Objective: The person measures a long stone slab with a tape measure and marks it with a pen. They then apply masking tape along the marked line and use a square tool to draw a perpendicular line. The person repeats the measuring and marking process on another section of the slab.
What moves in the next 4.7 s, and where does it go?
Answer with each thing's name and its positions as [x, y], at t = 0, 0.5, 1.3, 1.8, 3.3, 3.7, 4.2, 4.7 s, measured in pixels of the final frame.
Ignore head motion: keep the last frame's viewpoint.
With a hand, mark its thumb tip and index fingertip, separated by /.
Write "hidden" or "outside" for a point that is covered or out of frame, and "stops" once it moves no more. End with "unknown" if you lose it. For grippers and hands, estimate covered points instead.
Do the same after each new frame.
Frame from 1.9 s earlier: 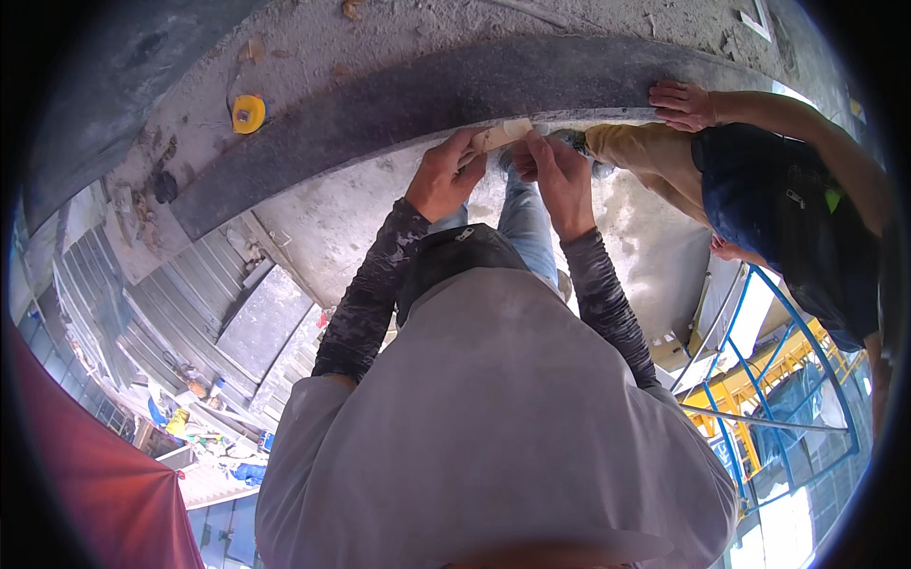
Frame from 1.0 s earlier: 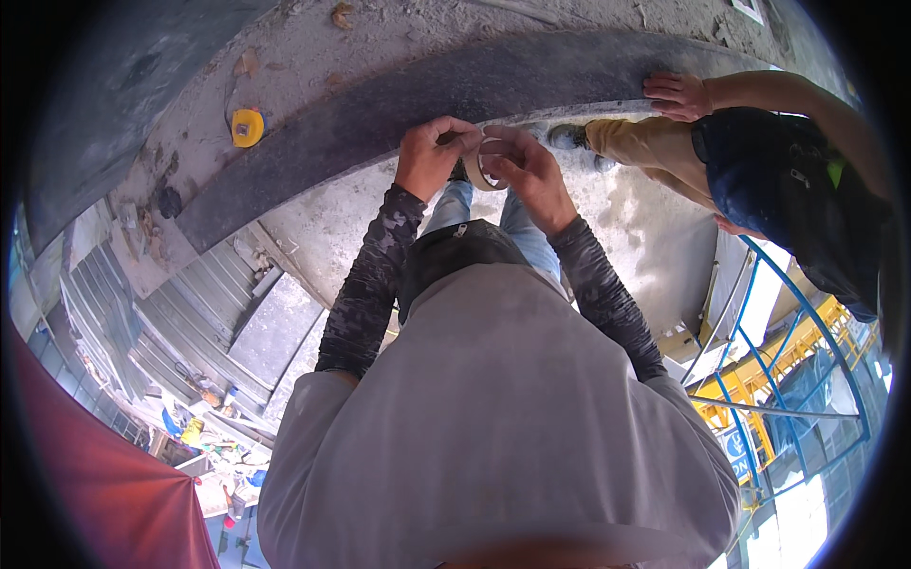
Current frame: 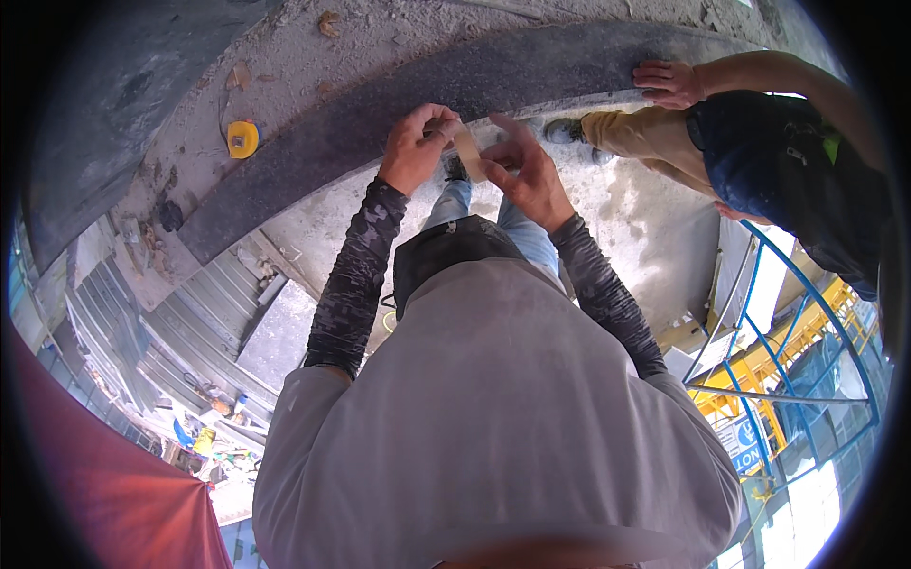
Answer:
masking tape roll: [481, 156] [477, 155] [478, 155] [476, 152] [479, 168] [470, 168] [543, 136] [351, 26]
left hand: [454, 123]/[454, 122] [442, 106]/[436, 95] [433, 29]/[421, 18] [438, 33]/[429, 22] [460, 121]/[444, 43] [465, 124]/[443, 43] [465, 127]/[445, 49] [278, 129]/[236, 129]
right hand: [488, 168]/[491, 127] [472, 161]/[472, 139] [474, 161]/[470, 132] [473, 157]/[470, 128] [475, 143]/[472, 135] [466, 140]/[460, 143] [529, 133]/[538, 114] [355, 54]/[332, 32]

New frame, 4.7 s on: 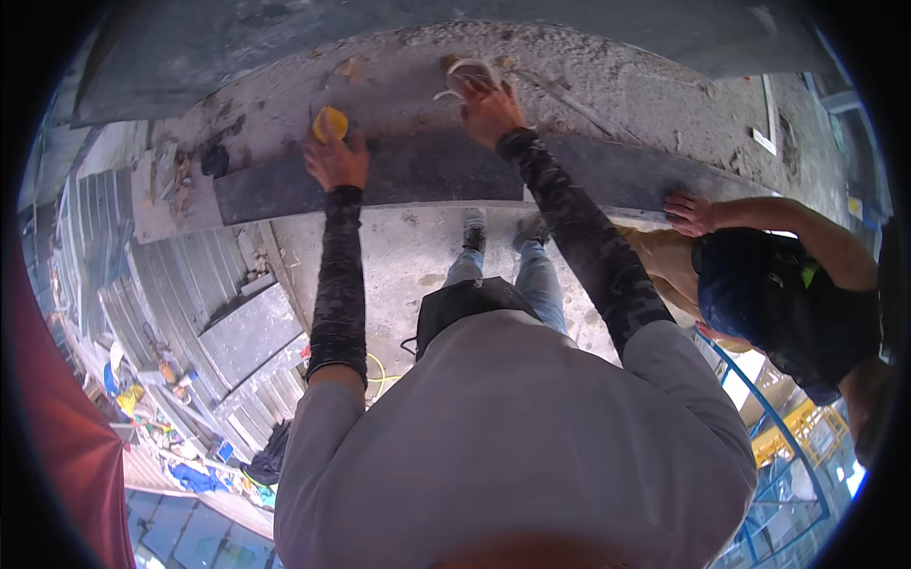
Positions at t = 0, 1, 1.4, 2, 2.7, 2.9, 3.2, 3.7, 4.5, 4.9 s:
yellow tape measure: [330, 125] [540, 224] [472, 220] [430, 238] [603, 264] [667, 285] [710, 283] [779, 261] [845, 316] [857, 271]
left hand: [362, 134]/[327, 114] [545, 244]/[540, 163] [490, 230]/[496, 184] [450, 205]/[445, 209] [629, 235]/[608, 237] [687, 263]/[665, 259] [724, 262]/[703, 260] [782, 230]/[771, 237] [844, 307]/[836, 306] [856, 261]/[851, 263]
right hand: [464, 104]/[456, 76] [560, 215]/[557, 208] [672, 197]/[663, 194] [544, 287]/[539, 281] [762, 457]/[775, 442] [758, 549]/[774, 548] [804, 488]/[816, 484] [789, 329]/[787, 321] [832, 288]/[830, 283] [835, 250]/[832, 246]

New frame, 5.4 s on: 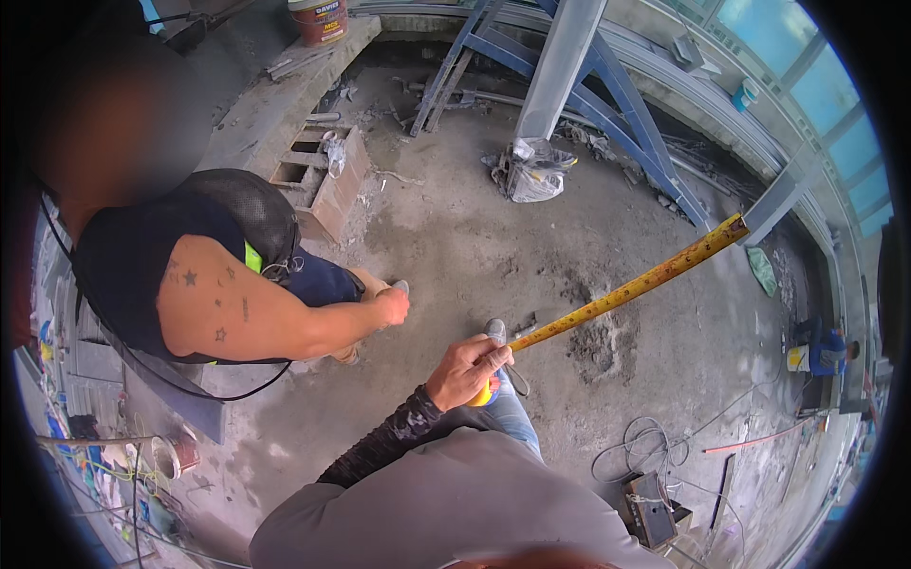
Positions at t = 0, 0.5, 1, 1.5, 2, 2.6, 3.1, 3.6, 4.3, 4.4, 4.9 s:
yellow tape measure: [484, 388] [458, 183] [416, 57] [377, 18] [309, 28] [296, 34] [309, 5] [303, 13] [306, 12] [306, 13] [319, 17]
short white pipe: hidden hidden hidden hidden [333, 5] [333, 5] [333, 5] [333, 5] [319, 11] [320, 20] hidden
left hand: [505, 348]/[508, 362] [449, 147]/[460, 159] [403, 41]/[408, 48] [355, 16]/[362, 18] [291, 29]/[299, 33] [275, 36]/[283, 43] [295, 9]/[305, 11] [289, 16]/[298, 20] [291, 15]/[300, 19] [291, 17]/[300, 20] [303, 23]/[310, 24]
right hand: [519, 472]/[513, 474] [588, 160]/[583, 160] [524, 160]/[524, 166] [470, 70]/[469, 75] outside [318, 1]/[317, 5] [310, 18]/[311, 25] outside [324, 1]/outside [323, 12]/[327, 11] [323, 35]/[322, 37]

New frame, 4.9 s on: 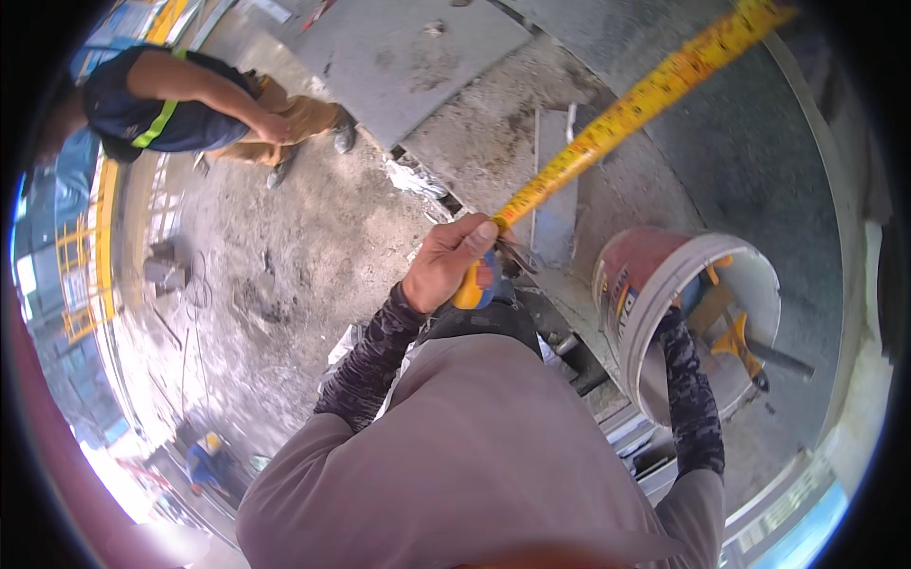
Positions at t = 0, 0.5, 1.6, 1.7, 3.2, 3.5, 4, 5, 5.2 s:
yellow tape measure: [477, 283] [353, 307] [154, 201] [146, 193] [174, 20] outside hidden outside outside
dark pencil: hidden hidden [157, 86] [151, 80] [191, 13] [184, 21] outside outside outside
left hand: [487, 225]/[508, 247] [338, 257]/[374, 264] [145, 189]/[160, 182] [138, 183]/[151, 176] [187, 11]/[190, 18] outside outside outside outside
right hand: [646, 276]/[650, 271] [802, 345]/[792, 355] [163, 92]/[165, 92] [154, 92]/[156, 92] outside [196, 6]/[200, 5] [176, 61]/[184, 58] outside outside

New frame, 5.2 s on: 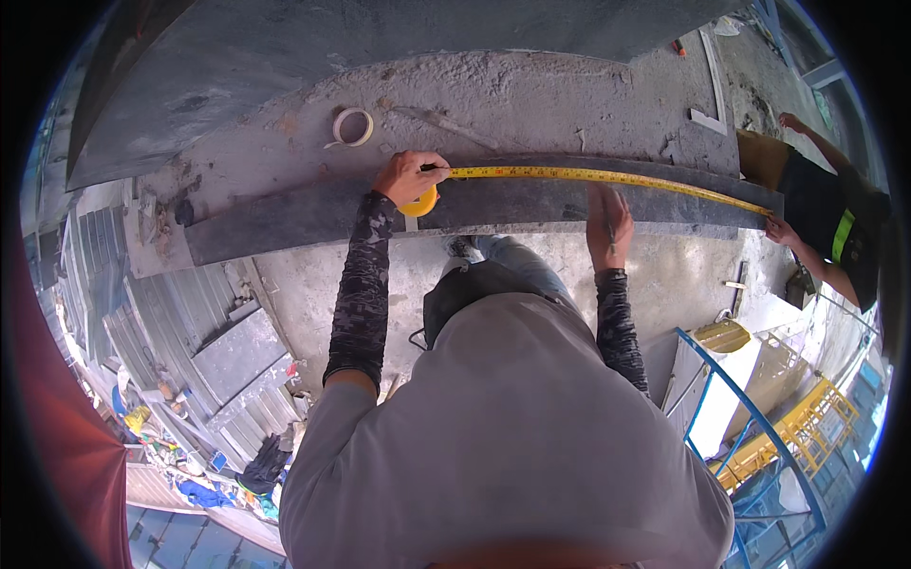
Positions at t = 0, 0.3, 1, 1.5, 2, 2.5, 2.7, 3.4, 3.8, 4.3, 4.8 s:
yellow tape measure: [419, 198] [427, 199] [287, 216] [299, 209] [298, 223] [314, 233] [322, 245] [342, 261] [331, 259] [340, 259] [340, 260]
dark pencil: [609, 228] [527, 195] [563, 187] [507, 192] [492, 199] [471, 210] [476, 208] [489, 207] [457, 187] [475, 183] [457, 192]
left hand: [444, 171]/[440, 167] [453, 176]/[450, 173] [314, 194]/[308, 206] [325, 190]/[318, 198] [327, 204]/[320, 212] [343, 210]/[330, 224] [351, 224]/[338, 232] [360, 230]/[345, 236] [354, 232]/[337, 235] [360, 233]/[346, 237] [360, 231]/[344, 240]
right hand: [597, 189]/[593, 184] [506, 172]/[509, 163] [543, 175]/[548, 169] [490, 181]/[497, 174] [476, 184]/[480, 175] [463, 192]/[469, 184] [468, 190]/[472, 183] [443, 197]/[448, 195] [427, 206]/[431, 202] [442, 197]/[448, 194] [429, 211]/[435, 206]

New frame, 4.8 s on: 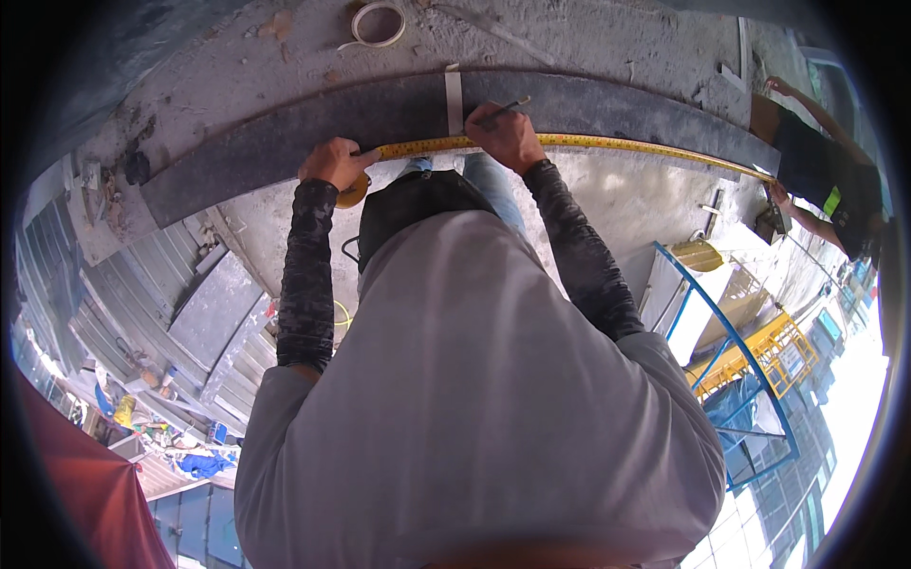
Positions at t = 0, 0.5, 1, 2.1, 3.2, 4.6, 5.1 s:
yellow tape measure: [352, 188] [350, 189] [349, 188] [351, 188] [326, 147] [343, 131] [343, 132]
dark pencil: [504, 110] [501, 116] [502, 116] [535, 111] [604, 121] [491, 50] [490, 51]
left hand: [376, 152]/[353, 163] [376, 152]/[351, 166] [375, 152]/[351, 165] [376, 153]/[355, 162] [362, 109]/[341, 124] [368, 92]/[342, 106] [368, 96]/[344, 101]
right hand: [471, 128]/[476, 123] [468, 131]/[472, 127] [469, 130]/[473, 126] [492, 117]/[491, 113] [607, 103]/[609, 110] [459, 69]/[464, 66] [458, 69]/[463, 63]

